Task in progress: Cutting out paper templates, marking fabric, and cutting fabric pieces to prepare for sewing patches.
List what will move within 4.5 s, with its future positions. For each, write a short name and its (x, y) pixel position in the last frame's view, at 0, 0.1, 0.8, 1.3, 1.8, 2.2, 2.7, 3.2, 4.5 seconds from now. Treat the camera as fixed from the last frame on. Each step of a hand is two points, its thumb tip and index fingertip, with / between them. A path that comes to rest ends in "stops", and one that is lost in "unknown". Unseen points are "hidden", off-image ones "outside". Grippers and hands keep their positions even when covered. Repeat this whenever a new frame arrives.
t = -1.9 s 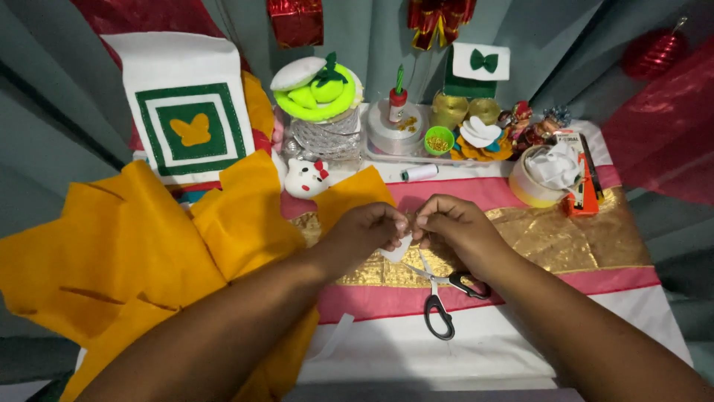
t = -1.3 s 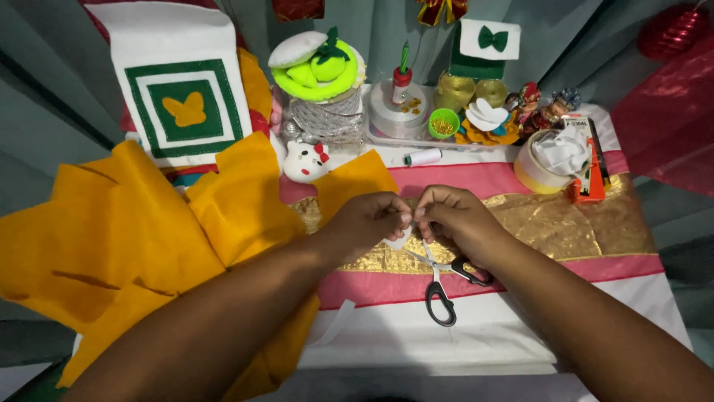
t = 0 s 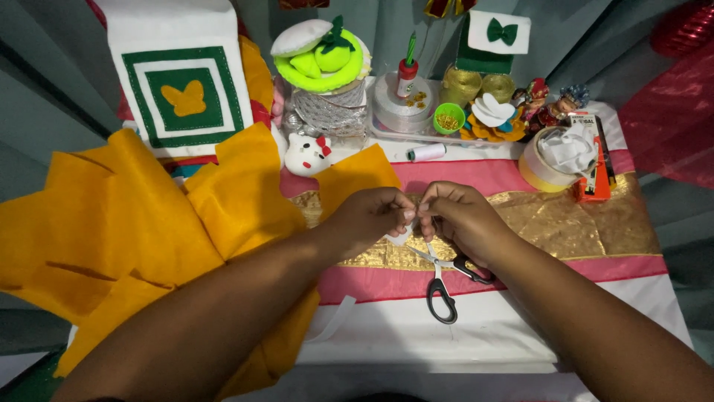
length of white thread: (417, 216) (417, 215) (417, 214) (417, 216) (420, 217) (421, 214) (428, 202) (434, 189) hidden
left hand: (412, 213)/(413, 212) (411, 212)/(412, 212) (413, 214)/(414, 212) (411, 217)/(414, 216) (413, 220)/(415, 225) (411, 222)/(415, 226) (400, 202)/(408, 200) (370, 164)/(378, 160) (392, 174)/(392, 174)
right hand: (423, 205)/(419, 209) (423, 205)/(419, 208) (424, 205)/(421, 208) (424, 207)/(420, 212) (422, 206)/(420, 220) (428, 199)/(425, 211) (486, 159)/(483, 167) (447, 202)/(439, 199) (687, 364)/(668, 324)

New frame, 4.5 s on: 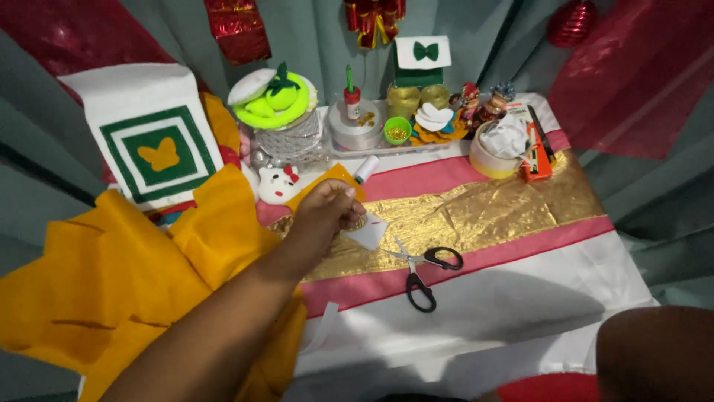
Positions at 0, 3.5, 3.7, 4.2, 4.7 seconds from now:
length of white thread: hidden hidden hidden (355, 185) (350, 198)
left hand: (352, 190)/(353, 190) (360, 195)/(361, 197) (360, 195)/(361, 196) (341, 179)/(344, 178) (333, 171)/(332, 170)

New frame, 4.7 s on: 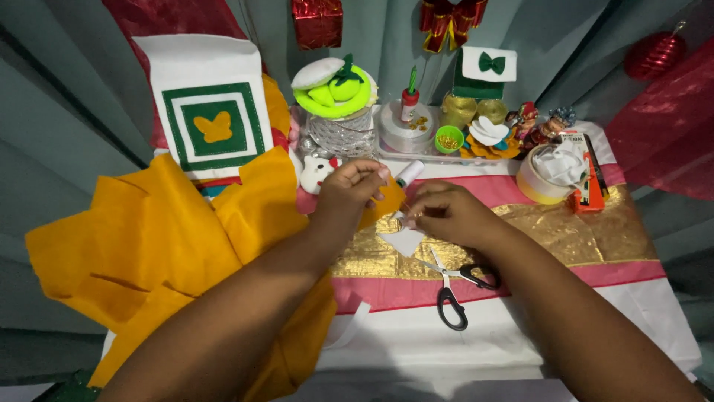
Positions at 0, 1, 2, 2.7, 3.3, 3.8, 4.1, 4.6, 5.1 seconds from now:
length of white thread: (397, 201) hidden (414, 206) (465, 171) (526, 144) (524, 149) (531, 153) (452, 179) (434, 203)
left hand: (386, 171)/(383, 170) (358, 158)/(357, 162) (412, 207)/(417, 208) (411, 205)/(413, 202) (408, 196)/(412, 199) (401, 192)/(408, 195) (403, 194)/(401, 206) (398, 191)/(403, 195) (399, 190)/(404, 195)
right hand: (413, 221)/(407, 214) (516, 178)/(521, 187) (418, 205)/(413, 200) (529, 140)/(530, 134) (646, 101)/(654, 106) (691, 111)/(671, 113) (711, 121)/(694, 103) (516, 163)/(513, 155) (463, 203)/(458, 199)

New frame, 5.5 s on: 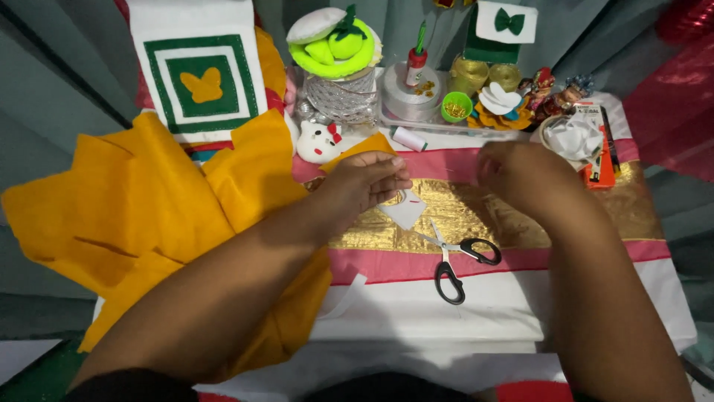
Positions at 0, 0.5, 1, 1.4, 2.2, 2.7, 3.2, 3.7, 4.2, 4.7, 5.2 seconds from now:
black-handled scissors: (452, 257) (458, 264) (448, 192) (451, 195) (451, 197) (435, 237) stops
length of white thread: (446, 174) (428, 177) (404, 175) (408, 179) (409, 180) (407, 174) (418, 184) (423, 184) (419, 181) (428, 187) (410, 193)
left hand: (399, 161)/(405, 168) (401, 164)/(405, 168) (401, 165)/(403, 168) (405, 170)/(407, 175) (406, 170)/(407, 175) (401, 164)/(405, 167) (418, 174)/(432, 176) (424, 173)/(435, 184) (414, 174)/(418, 173) (422, 185)/(427, 180) (405, 156)/(412, 159)
right hand: (483, 184)/(477, 171) (465, 283)/(455, 253) (467, 203)/(442, 187) (468, 206)/(440, 188) (468, 206)/(441, 190) (456, 250)/(427, 232) (426, 190)/(417, 178) (422, 188)/(421, 186) (423, 192)/(422, 185) (436, 185)/(434, 185) (418, 204)/(421, 202)

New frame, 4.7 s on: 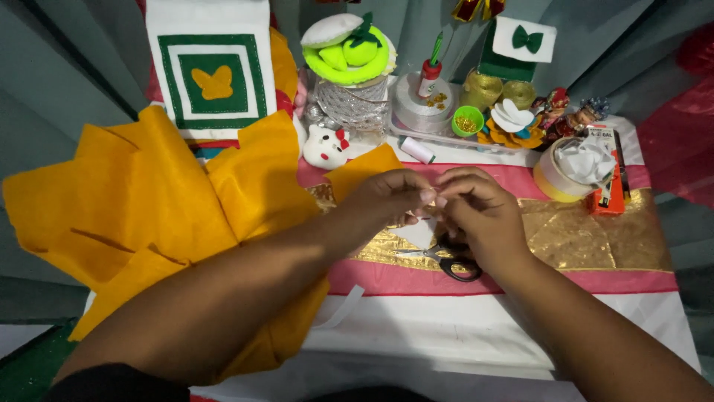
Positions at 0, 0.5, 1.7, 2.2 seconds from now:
length of white thread: (435, 200) (417, 205) (434, 200) (430, 197)
left hand: (430, 198)/(435, 193) (414, 167)/(421, 170) (429, 199)/(431, 198) (429, 199)/(428, 202)
right hand: (443, 198)/(442, 198) (424, 217)/(427, 215) (442, 192)/(440, 191) (440, 190)/(436, 187)

